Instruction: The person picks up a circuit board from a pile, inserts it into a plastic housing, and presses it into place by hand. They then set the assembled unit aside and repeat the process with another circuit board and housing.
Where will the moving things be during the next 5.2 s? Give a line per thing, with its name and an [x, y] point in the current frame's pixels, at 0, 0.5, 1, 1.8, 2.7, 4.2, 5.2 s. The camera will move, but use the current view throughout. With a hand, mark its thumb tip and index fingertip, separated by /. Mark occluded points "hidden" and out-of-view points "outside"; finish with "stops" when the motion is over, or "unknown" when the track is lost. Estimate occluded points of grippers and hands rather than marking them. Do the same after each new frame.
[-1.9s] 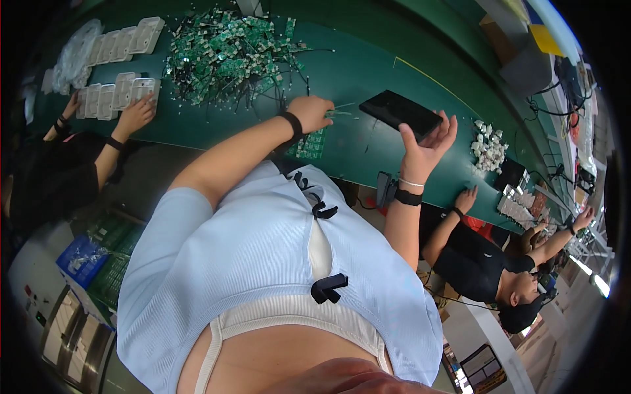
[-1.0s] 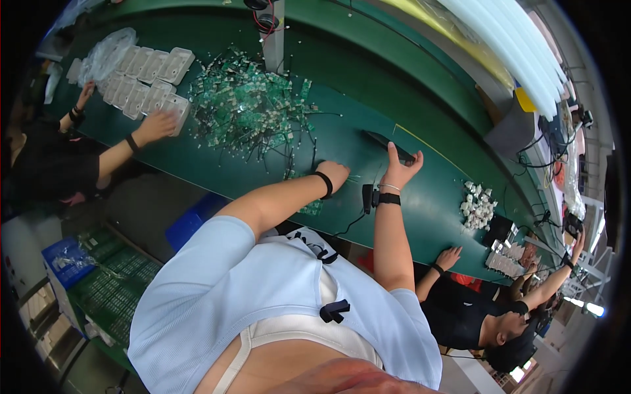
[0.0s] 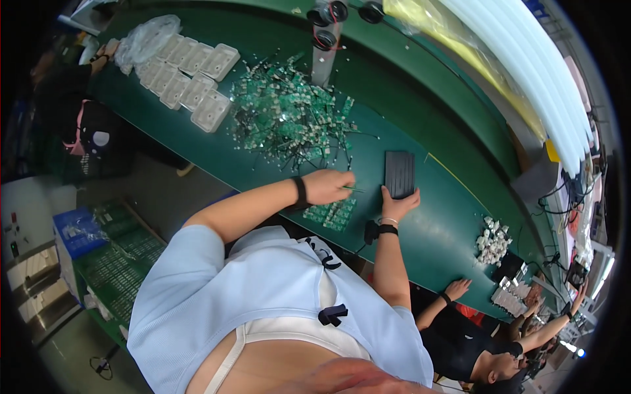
black smartphone: [399, 174] [383, 159] stops
bunch of thin green board strips: [351, 188] [214, 146] [179, 141] [234, 136] [320, 259] hidden hidden
left hand: [346, 193]/[345, 187] [220, 148]/[220, 151] [182, 148]/[183, 147] [240, 118]/[250, 133] [272, 229]/[283, 225] [220, 130]/[217, 122] [210, 143]/[202, 111]
right hand: [385, 186]/[419, 186] [297, 83]/[297, 73] [322, 57]/[325, 59] [237, 133]/[245, 126] [314, 254]/[314, 250] [272, 132]/[264, 136] [289, 111]/[283, 110]

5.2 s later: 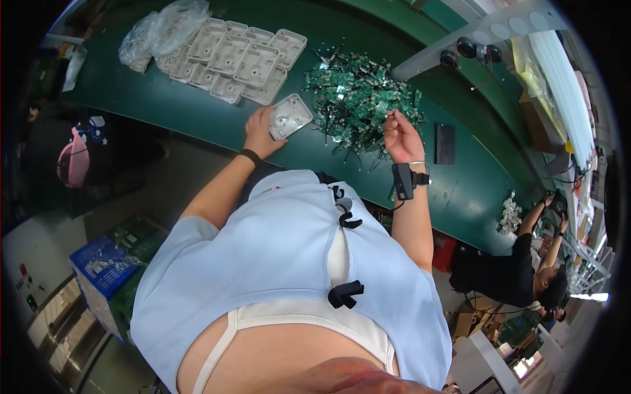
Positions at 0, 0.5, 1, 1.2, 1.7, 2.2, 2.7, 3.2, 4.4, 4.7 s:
white plastic housing: [290, 116] [288, 119] [281, 118] [265, 121] [143, 99] [138, 85] [142, 93] [135, 93] stops
white plastic housing: [256, 65] [256, 65] [256, 65] [256, 65] [256, 65] [256, 65] [256, 65] [256, 65] [308, 155] [306, 149]
white plastic housing: [229, 54] [229, 54] [229, 54] [229, 54] [229, 54] [229, 54] [229, 54] [229, 54] [280, 124] [279, 118]
small wired circuit board: [389, 115] [394, 126] [399, 133] [395, 130] [394, 123] [388, 134] [383, 132] [376, 124] [401, 154] [405, 154]
left hand: [284, 141]/[272, 107] [285, 145]/[271, 109] [283, 144]/[260, 110] [274, 147]/[245, 116] [160, 114]/[137, 113] [149, 98]/[129, 99] [154, 108]/[134, 107] [217, 80]/[210, 67] [293, 151]/[290, 149] [291, 146]/[287, 138]
right hand: [398, 113]/[393, 112] [402, 126]/[397, 125] [406, 133]/[401, 131] [402, 130]/[397, 129] [401, 126]/[397, 124] [393, 139]/[389, 135] [389, 135]/[385, 132] [383, 126]/[378, 124] [408, 155]/[404, 153] [412, 156]/[408, 154]

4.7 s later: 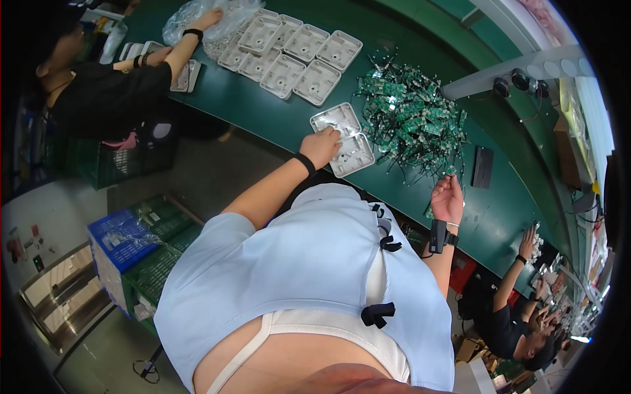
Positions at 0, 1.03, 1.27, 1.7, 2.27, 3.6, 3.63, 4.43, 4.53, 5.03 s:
white plastic housing: [352, 155] [353, 154] [363, 162] [396, 152] [409, 127] [406, 132] [408, 132] [451, 178] [458, 189] [484, 237]
small wired circuit board: [449, 174] [434, 164] [436, 163] [457, 165] [424, 125] [398, 166] [398, 168] [416, 186] [423, 195] hidden
left hand: [337, 149]/[334, 141] [347, 176]/[328, 144] [349, 179]/[337, 144] [372, 178]/[362, 119] [378, 151]/[385, 90] [378, 154]/[385, 94] [380, 156]/[385, 96] [407, 178]/[427, 130] [414, 185]/[437, 140] [369, 166]/[377, 138]
right hand: [455, 177]/[452, 175] [441, 164]/[438, 162] [441, 164]/[439, 162] [432, 167]/[435, 163] [397, 142]/[399, 137] [396, 169]/[401, 160] [395, 171]/[401, 162] [418, 192]/[421, 187] [425, 202]/[428, 197] [468, 247]/[469, 242]

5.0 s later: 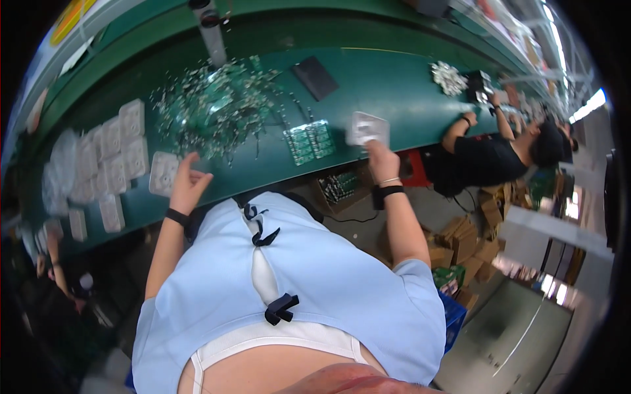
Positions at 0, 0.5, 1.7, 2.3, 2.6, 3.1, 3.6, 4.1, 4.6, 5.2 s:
green circuit board panel: [309, 142] [309, 142] [317, 140] [316, 86] [307, 93] stops
white plastic housing: [368, 130] [402, 118] stops
white plastic housing: [164, 174] [164, 174] [169, 180] [168, 182] [155, 187] [140, 192] [143, 156] [153, 158] [128, 167] [131, 172]
small wired circuit board: hidden hidden hidden hidden hidden hidden [243, 93] [196, 120] [166, 139] [164, 138]
left hand: [209, 180]/[197, 154] [170, 206]/[149, 203] [179, 204]/[153, 184] [182, 206]/[155, 183] [169, 214]/[142, 193] [160, 225]/[130, 199] [166, 187]/[130, 151] [178, 184]/[139, 145] [156, 191]/[120, 149] [157, 191]/[122, 151]
right hand: [372, 151]/[369, 146] [403, 126]/[401, 125] [314, 165]/[342, 130] [310, 103]/[350, 88] [294, 72]/[310, 57] [286, 43]/[286, 41] [249, 91]/[244, 88] [181, 153]/[178, 149] [156, 167]/[151, 163] [159, 164]/[156, 161]

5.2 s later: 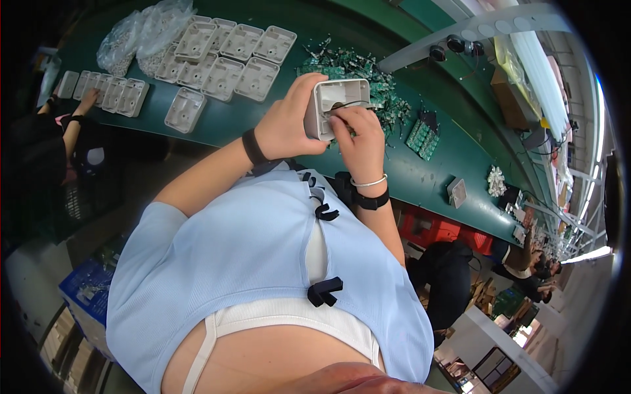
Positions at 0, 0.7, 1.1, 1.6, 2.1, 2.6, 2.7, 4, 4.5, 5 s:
white plastic housing: [337, 107] [341, 106] [345, 108] [365, 120] [416, 175] [434, 176] [440, 176] stops
white plastic housing: [185, 110] [185, 110] [185, 110] [185, 110] [185, 110] [185, 110] [185, 110] [201, 116] [287, 94] [301, 93]
small wired circuit board: [368, 106] [376, 112] [341, 143] [351, 153] [404, 188] hidden hidden hidden hidden hidden
small wired circuit board: hidden hidden hidden hidden hidden hidden hidden [306, 96] [327, 89] [332, 87]
left hand: [321, 137]/[327, 79] [320, 134]/[327, 74] [323, 139]/[327, 79] [333, 145]/[346, 90] [356, 171]/[374, 137] [229, 146]/[215, 130] [211, 145]/[188, 132] [199, 137]/[179, 107] [277, 121]/[262, 66] [295, 119]/[281, 67]
right hand: [340, 119]/[342, 114] [374, 120]/[381, 113] [351, 148]/[352, 140] [357, 150]/[360, 143] [406, 191]/[406, 187] [431, 188]/[430, 185] [436, 187]/[436, 182] [307, 98]/[302, 95] [297, 105]/[297, 98] [302, 109]/[301, 104]

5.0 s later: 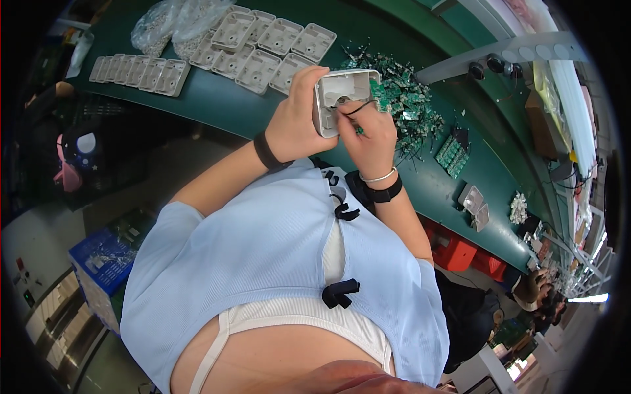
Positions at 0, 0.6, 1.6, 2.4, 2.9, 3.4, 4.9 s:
white plastic housing: [346, 100] [352, 102] [334, 98] [315, 85] [308, 86] [413, 178] [449, 189]
white plastic housing: [233, 30] [233, 30] [233, 30] [233, 30] [233, 30] [236, 31] [302, 123]
small wired circuit board: [379, 98] [364, 91] [334, 136] [309, 120] [296, 114] [398, 193] [441, 202]
left hand: [337, 127]/[328, 70] [337, 129]/[334, 72] [327, 128]/[315, 69] [307, 115]/[297, 58] [284, 106]/[284, 58] [239, 52]/[213, 33] [286, 153]/[279, 104]
right hand: [345, 116]/[345, 111] [345, 120]/[345, 112] [345, 146]/[346, 138] [316, 119]/[317, 107] [305, 113]/[300, 105] [401, 195]/[399, 189] [421, 134]/[422, 138]

